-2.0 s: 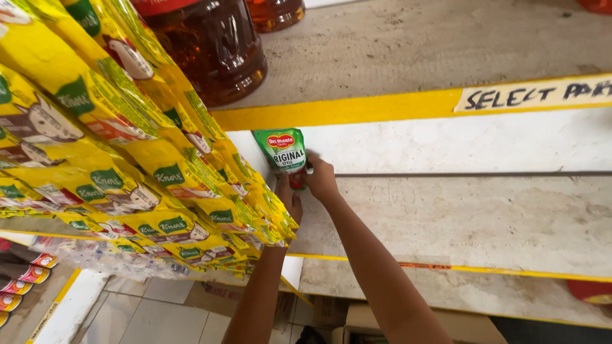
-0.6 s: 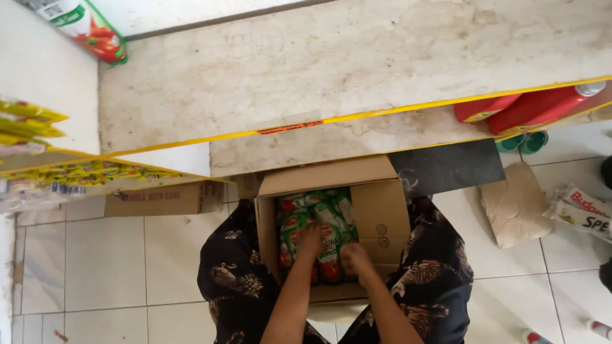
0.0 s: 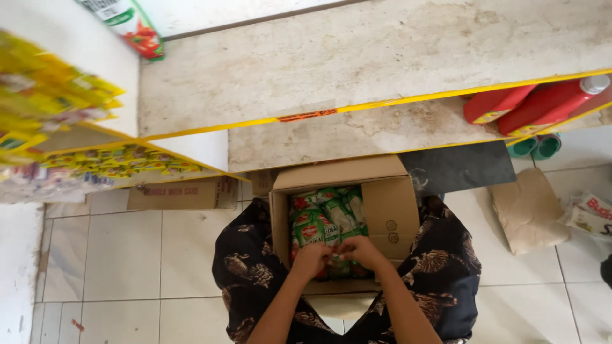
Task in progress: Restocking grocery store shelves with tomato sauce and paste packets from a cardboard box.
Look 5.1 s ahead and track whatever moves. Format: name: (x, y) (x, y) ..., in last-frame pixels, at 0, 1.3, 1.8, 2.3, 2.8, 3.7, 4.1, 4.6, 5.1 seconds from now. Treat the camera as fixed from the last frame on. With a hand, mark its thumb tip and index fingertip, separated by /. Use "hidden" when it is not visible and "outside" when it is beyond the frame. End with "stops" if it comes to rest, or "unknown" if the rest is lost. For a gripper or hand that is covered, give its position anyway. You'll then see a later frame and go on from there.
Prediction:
green Del Monte tomato sauce pouch: (314, 235) (229, 318) (83, 35) outside (40, 1) outside stops
green Del Monte tomato sauce pouch: hidden hidden hidden hidden hidden (329, 253) (332, 258) (313, 221) (244, 62)
left hand: (328, 261)/(331, 257) (314, 281)/(309, 242) (200, 111)/(168, 89) (175, 88)/(150, 85) (166, 81)/(139, 66) (331, 255)/(324, 256) (339, 259)/(340, 262) (292, 193)/(298, 188) (200, 79)/(175, 35)
right hand: (339, 258)/(337, 246) (323, 208)/(330, 173) (181, 62)/(181, 46) (114, 25)/(119, 15) (125, 37)/(127, 13) (345, 272)/(343, 261) (340, 274)/(343, 268) (326, 254)/(325, 225) (235, 102)/(243, 71)

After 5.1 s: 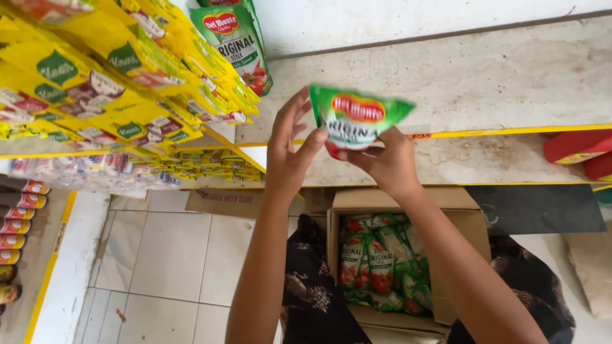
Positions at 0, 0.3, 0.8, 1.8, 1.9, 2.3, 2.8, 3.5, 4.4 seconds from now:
green Del Monte tomato sauce pouch: (354, 122) (276, 82) (240, 64) (236, 71) (235, 71) (230, 69) (253, 91) (264, 96) (283, 80)
left hand: (330, 140)/(315, 103) (283, 136)/(266, 117) (254, 136)/(252, 123) (251, 132)/(244, 123) (252, 132)/(247, 124) (256, 130)/(247, 122) (249, 99)/(243, 83) (258, 94)/(235, 68) (290, 94)/(292, 90)
right hand: (340, 154)/(351, 128) (287, 113)/(295, 90) (251, 107)/(255, 68) (257, 110)/(256, 85) (255, 105)/(255, 87) (252, 97)/(254, 88) (263, 97)/(255, 90) (294, 112)/(293, 109) (335, 122)/(329, 132)

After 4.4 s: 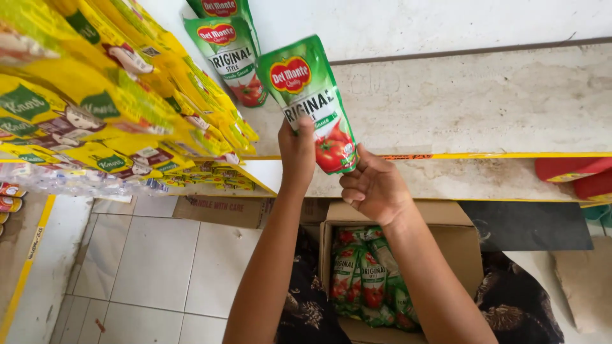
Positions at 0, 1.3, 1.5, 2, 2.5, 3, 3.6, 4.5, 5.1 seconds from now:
green Del Monte tomato sauce pouch: (310, 105) (272, 68) (263, 78) (256, 66) (264, 77) stops
green Del Monte tomato sauce pouch: (373, 278) (373, 278) (373, 278) (373, 278) (373, 278) (380, 281) (367, 282) (389, 303) (381, 232)
left hand: (314, 117)/(314, 111) (271, 123)/(260, 108) (276, 140)/(265, 122) (281, 141)/(278, 132) (302, 195)/(281, 175) (382, 305)/(377, 298) (370, 269)/(357, 273) (363, 267)/(373, 261) (382, 216)/(389, 204)
right hand: (361, 148)/(353, 158) (285, 102)/(284, 87) (281, 104)/(280, 86) (277, 104)/(277, 81) (424, 176)/(431, 165) (376, 300)/(387, 289) (383, 286)/(383, 283) (394, 314)/(382, 292) (361, 212)/(369, 192)

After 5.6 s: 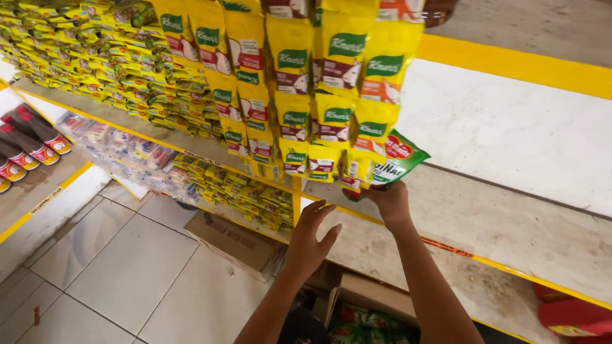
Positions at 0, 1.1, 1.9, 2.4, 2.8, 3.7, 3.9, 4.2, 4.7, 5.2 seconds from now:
green Del Monte tomato sauce pouch: (387, 167) (355, 182) (340, 178) stops
green Del Monte tomato sauce pouch: hidden hidden outside outside (436, 330) (393, 129) (395, 126) (387, 130) (384, 154) (384, 154)
left hand: (340, 228)/(333, 205) (349, 215)/(328, 179) outside outside outside/(419, 331) (395, 179)/(388, 157) (396, 181)/(385, 156) (397, 180)/(383, 156) (396, 177)/(385, 161) outside
right hand: (363, 189)/(367, 181) (351, 187)/(363, 173) outside outside outside/(435, 332) (396, 140)/(401, 128) (402, 126)/(420, 113) unknown

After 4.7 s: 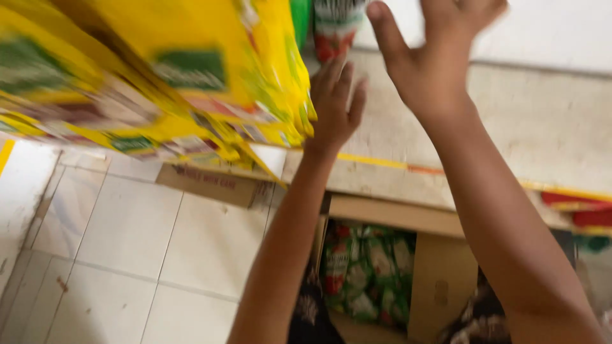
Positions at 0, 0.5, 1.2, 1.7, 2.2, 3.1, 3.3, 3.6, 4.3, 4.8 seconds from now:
green Del Monte tomato sauce pouch: hidden hidden (378, 301) (394, 269) (439, 336) (384, 308) hidden hidden hidden hidden
green Del Monte tomato sauce pouch: (336, 262) (336, 262) (336, 262) (336, 262) (336, 262) (336, 262) (336, 262) (334, 271) (338, 289) (405, 325)
left hand: (358, 91)/(338, 68) (377, 286)/(376, 278) (349, 289)/(342, 278) (383, 294)/(377, 260) (423, 326)/(430, 296) (371, 319)/(346, 295) (362, 318)/(356, 314) (368, 341)/(361, 329) (351, 301)/(334, 288) outside/(397, 318)

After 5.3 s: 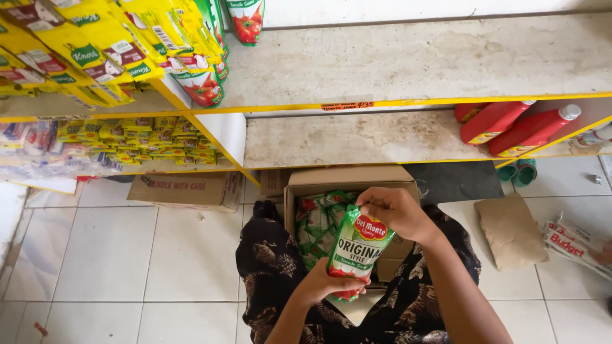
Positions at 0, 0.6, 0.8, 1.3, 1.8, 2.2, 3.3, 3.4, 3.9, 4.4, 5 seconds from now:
green Del Monte tomato sauce pouch: (358, 252) (357, 238) (347, 218) (318, 110) (253, 18) (244, 1) (237, 48) stops
left hand: (360, 286)/(364, 273) (353, 294)/(360, 255) (338, 270)/(337, 225) (314, 159)/(300, 127) (287, 85)/(257, 53) (275, 73)/(238, 42) (293, 140)/(287, 147) (312, 180)/(305, 195) (315, 281)/(315, 282) (326, 277)/(324, 276) (330, 276)/(326, 277)
right hand: (364, 210)/(359, 206) (373, 204)/(368, 197) (368, 183)/(362, 180) (318, 73)/(310, 63) outside outside (323, 167)/(325, 176) (339, 209)/(342, 223) (333, 276)/(335, 271) (331, 240)/(341, 226) (326, 247)/(343, 243)

